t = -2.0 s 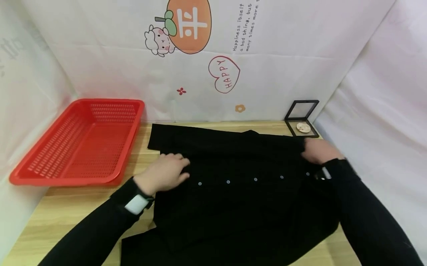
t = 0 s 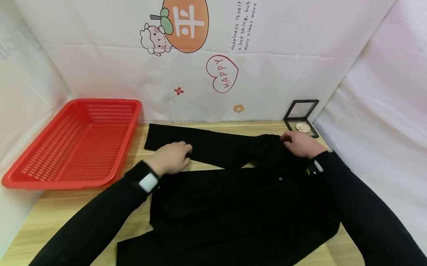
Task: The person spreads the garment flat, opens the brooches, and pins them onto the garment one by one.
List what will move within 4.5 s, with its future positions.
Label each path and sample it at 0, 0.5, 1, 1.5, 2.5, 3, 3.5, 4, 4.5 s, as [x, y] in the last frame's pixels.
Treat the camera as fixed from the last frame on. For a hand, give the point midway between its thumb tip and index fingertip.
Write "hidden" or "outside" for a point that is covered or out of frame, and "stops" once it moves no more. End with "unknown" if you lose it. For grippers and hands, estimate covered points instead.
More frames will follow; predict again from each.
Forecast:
left hand: [195, 159] [190, 141] [192, 144] [229, 173] [206, 168] [195, 153] [181, 136] [178, 137] [176, 133]

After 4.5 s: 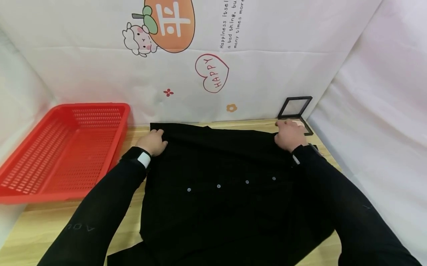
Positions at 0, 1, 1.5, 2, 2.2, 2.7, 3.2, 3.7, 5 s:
left hand: [168, 135] [173, 138] [167, 137] [165, 139] [167, 139] [193, 149] [192, 153] stops
right hand: [283, 131] [257, 134] [263, 131] [277, 131] [280, 132] [259, 137] [272, 130] [277, 132] [264, 122]

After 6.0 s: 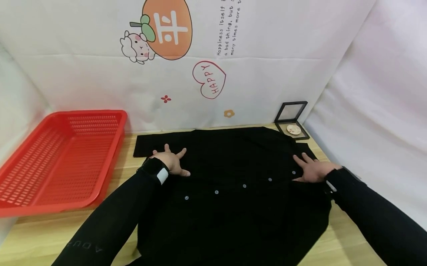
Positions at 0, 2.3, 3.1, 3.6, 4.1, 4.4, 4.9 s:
left hand: [192, 160] outside [164, 224] [165, 172] [186, 236] [184, 241] [184, 203]
right hand: [296, 168] [313, 198] [298, 193] [302, 189] [279, 192] stops

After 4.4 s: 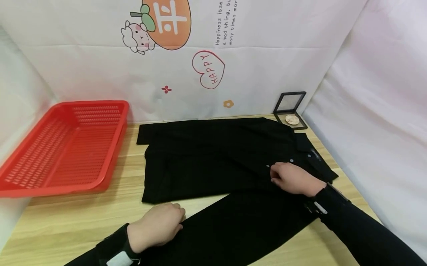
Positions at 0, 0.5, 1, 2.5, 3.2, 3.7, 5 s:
left hand: [184, 223] [185, 189] [183, 157] [157, 206] [156, 218] [171, 207] [160, 258]
right hand: [275, 180] [276, 180] [271, 177] [291, 187] [290, 193] [291, 192] [331, 205]

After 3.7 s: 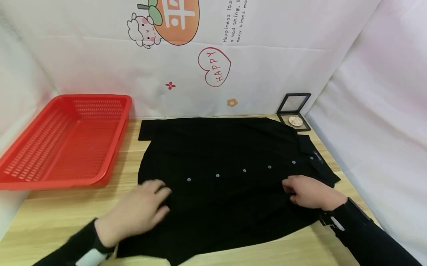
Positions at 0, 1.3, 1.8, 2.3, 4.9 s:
left hand: [174, 205] [161, 256] outside outside [180, 206]
right hand: [294, 194] [334, 208] [340, 205] [311, 196] [360, 216]

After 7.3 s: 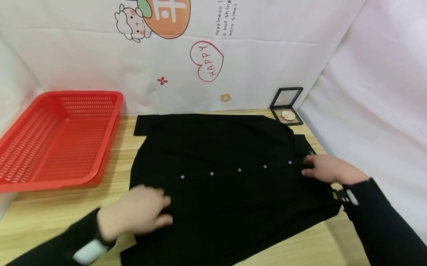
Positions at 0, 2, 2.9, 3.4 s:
left hand: [172, 215] [157, 128] unknown
right hand: [304, 168] [279, 120] [278, 115] [283, 124]

